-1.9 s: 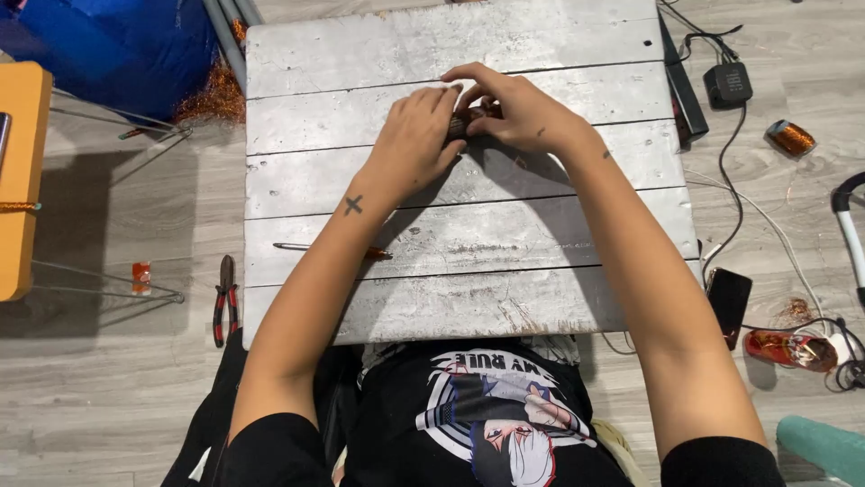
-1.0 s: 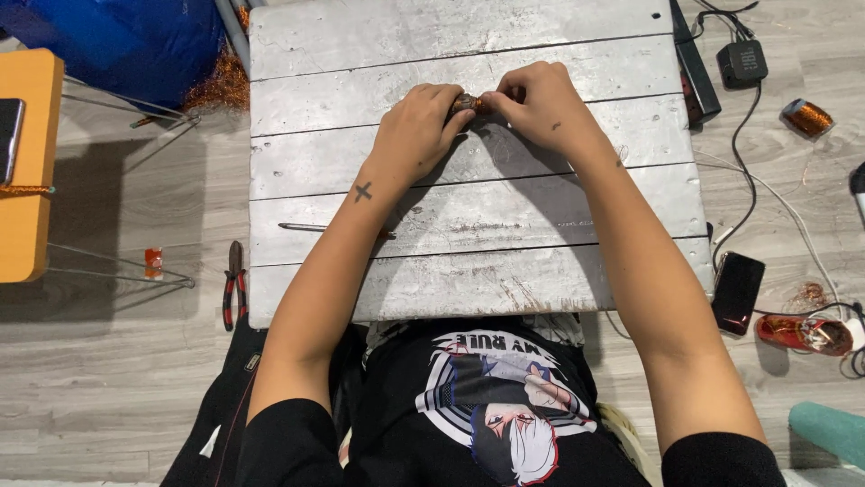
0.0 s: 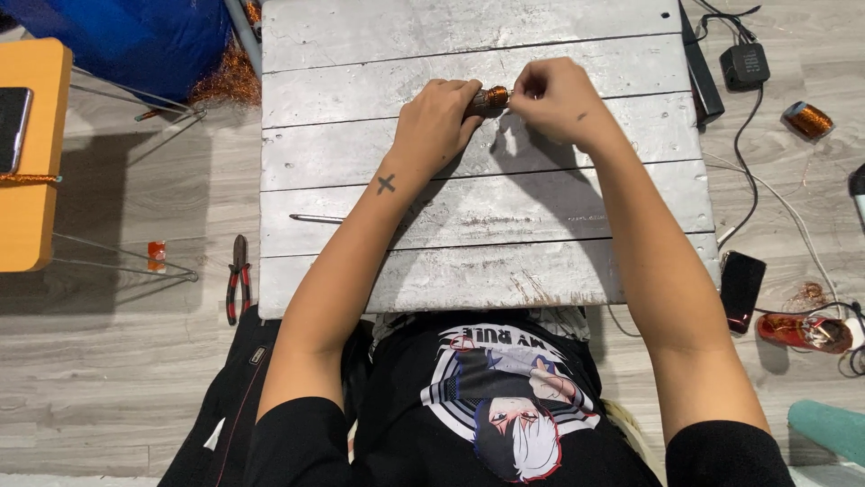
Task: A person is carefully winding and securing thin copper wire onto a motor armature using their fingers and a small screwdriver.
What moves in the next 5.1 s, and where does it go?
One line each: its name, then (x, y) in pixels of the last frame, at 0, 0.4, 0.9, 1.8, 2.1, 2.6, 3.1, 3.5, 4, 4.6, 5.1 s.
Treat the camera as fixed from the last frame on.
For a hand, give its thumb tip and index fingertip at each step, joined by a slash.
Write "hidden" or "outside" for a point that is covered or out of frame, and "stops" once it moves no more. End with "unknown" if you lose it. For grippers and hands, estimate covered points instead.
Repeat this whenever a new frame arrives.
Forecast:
thin copper wire strand: (507, 108) (513, 94) (515, 99) hidden hidden (498, 174) (504, 172) (507, 173) (511, 174) (512, 170) (502, 175)
left hand: (478, 120)/(472, 95) (478, 121)/(473, 92) (501, 118)/(514, 120) (498, 197)/(500, 180) (500, 196)/(500, 185) (485, 180)/(496, 182) (496, 195)/(495, 179) (484, 194)/(495, 179) (500, 198)/(509, 183) (498, 200)/(509, 171) (499, 200)/(501, 180)
right hand: (518, 99)/(515, 106) (523, 78)/(519, 64) (515, 87)/(513, 82) (521, 89)/(516, 87) (532, 128)/(529, 136) (505, 178)/(501, 173) (519, 178)/(515, 171) (523, 178)/(517, 170) (520, 178)/(516, 159) (513, 173)/(522, 161) (511, 179)/(507, 174)

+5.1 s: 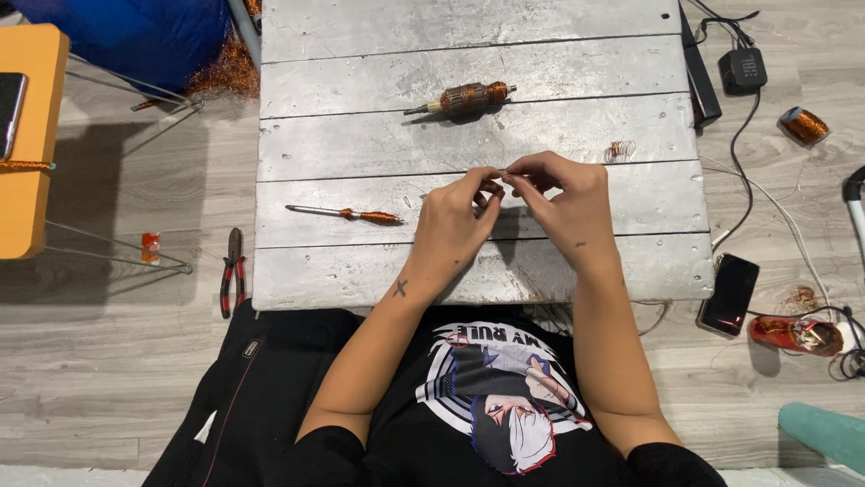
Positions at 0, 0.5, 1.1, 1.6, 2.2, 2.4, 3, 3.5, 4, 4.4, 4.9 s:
thin copper wire strand: (501, 172) (497, 172) (507, 168) (500, 169) (511, 168) (514, 168) (504, 180) (506, 181) (525, 174) (532, 166) (508, 180)
left hand: (498, 197)/(500, 177) (498, 193)/(502, 172) (489, 179)/(491, 173) (493, 179)/(494, 170) (480, 178)/(491, 171) (493, 184)/(497, 180) (507, 196)/(500, 194) (503, 189)/(499, 182) (496, 190)/(499, 185) (508, 200)/(510, 196) (507, 220)/(518, 210)
right hand: (511, 176)/(507, 170) (511, 170)/(496, 173) (523, 173)/(522, 166) (515, 176)/(504, 174) (540, 168)/(537, 167) (539, 171)/(533, 171) (504, 173)/(519, 163) (522, 167)/(517, 159) (554, 150)/(550, 135) (562, 140)/(555, 129) (510, 159)/(507, 159)

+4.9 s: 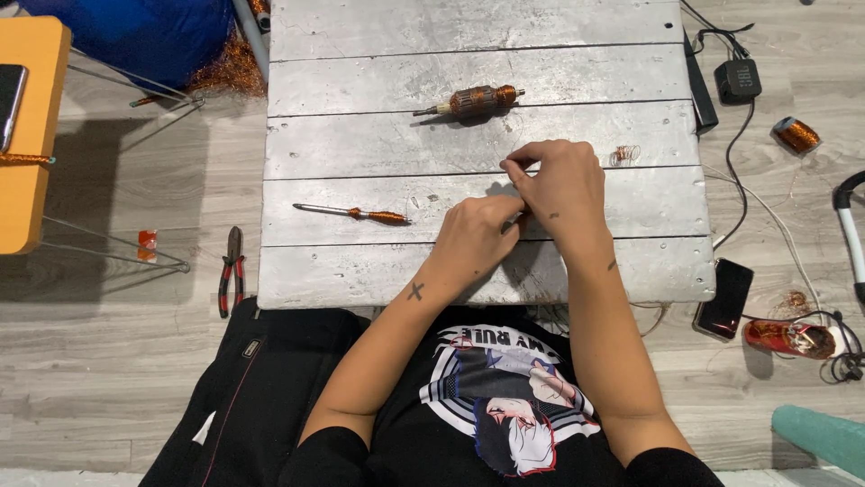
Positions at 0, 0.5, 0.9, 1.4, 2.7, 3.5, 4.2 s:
thin copper wire strand: (514, 183) (523, 188) (536, 184) (526, 183) hidden hidden hidden
left hand: (512, 222)/(523, 212) (514, 223)/(525, 210) (522, 214)/(530, 209) (520, 208)/(526, 199) (449, 199)/(455, 178) (387, 193)/(394, 183) (400, 231)/(395, 207)
right hand: (516, 162)/(513, 162) (524, 164)/(516, 155) (544, 166)/(539, 157) (507, 154)/(481, 144) (615, 96)/(587, 92) (506, 119)/(497, 82) (507, 113)/(492, 81)

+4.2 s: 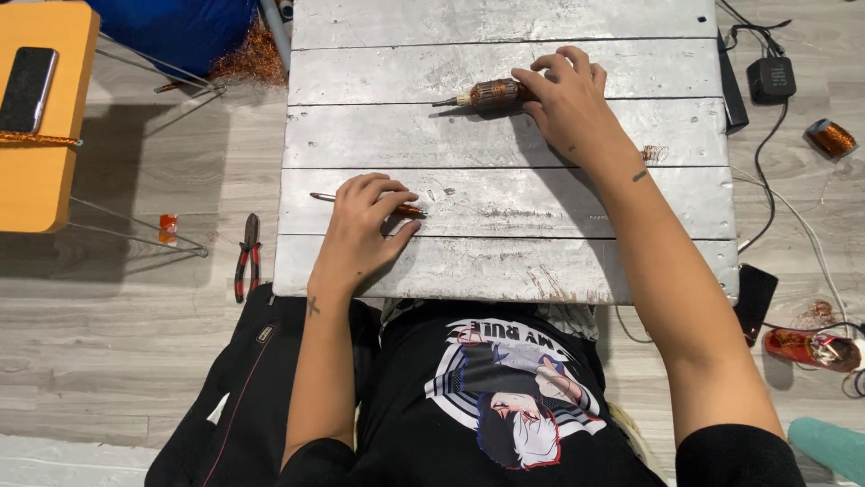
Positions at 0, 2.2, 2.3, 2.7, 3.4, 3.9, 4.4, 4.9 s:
motor armature with copper windings: (495, 95) (578, 57) stops
small screwdriver wrapped in copper wire: (373, 206) hidden hidden (253, 87) (405, 107) (411, 104) (394, 93) (378, 94)
right hand: (531, 107)/(517, 74) (606, 71)/(608, 53) (605, 72)/(611, 51) (613, 77)/(624, 35) (522, 89)/(515, 67) (467, 121)/(473, 132) (465, 131)/(468, 138) (463, 141)/(467, 146)

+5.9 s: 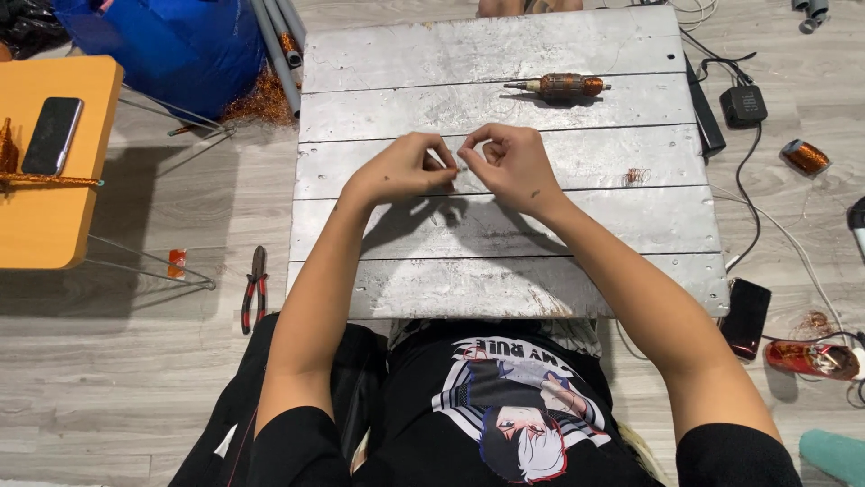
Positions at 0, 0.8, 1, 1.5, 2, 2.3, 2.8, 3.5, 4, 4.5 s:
small screwdriver wrapped in copper wire: (424, 168) (428, 187) (420, 171) (417, 180) (409, 158) (418, 176) (407, 161) (416, 170) (410, 165) (410, 161)
left hand: (458, 181)/(455, 172) (455, 197)/(454, 192) (444, 177)/(442, 170) (442, 192)/(444, 189) (437, 168)/(436, 162) (444, 189)/(442, 182) (435, 170)/(434, 165) (444, 184)/(440, 179) (438, 178)/(437, 172) (440, 174)/(438, 169)
right hand: (466, 154)/(463, 151) (459, 156)/(456, 155) (452, 182)/(450, 182) (451, 167)/(449, 167) (447, 178)/(446, 179) (449, 168)/(445, 165) stops

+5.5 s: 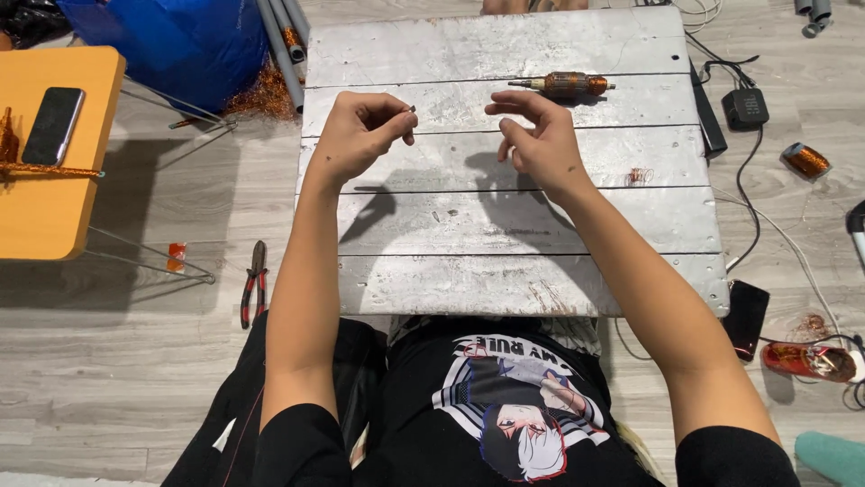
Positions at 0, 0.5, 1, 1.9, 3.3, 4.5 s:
small screwdriver wrapped in copper wire: (378, 123) (390, 140) (400, 153) (306, 126) (377, 142) (369, 137)
left hand: (413, 121)/(417, 126) (424, 150)/(430, 156) (435, 164)/(439, 171) (328, 81)/(333, 102) (402, 96)/(399, 125) (389, 90)/(388, 118)
right hand: (504, 126)/(492, 96) (457, 162)/(432, 134) (453, 167)/(454, 165) (467, 174)/(478, 173) (457, 199)/(480, 89) (495, 148)/(481, 154)

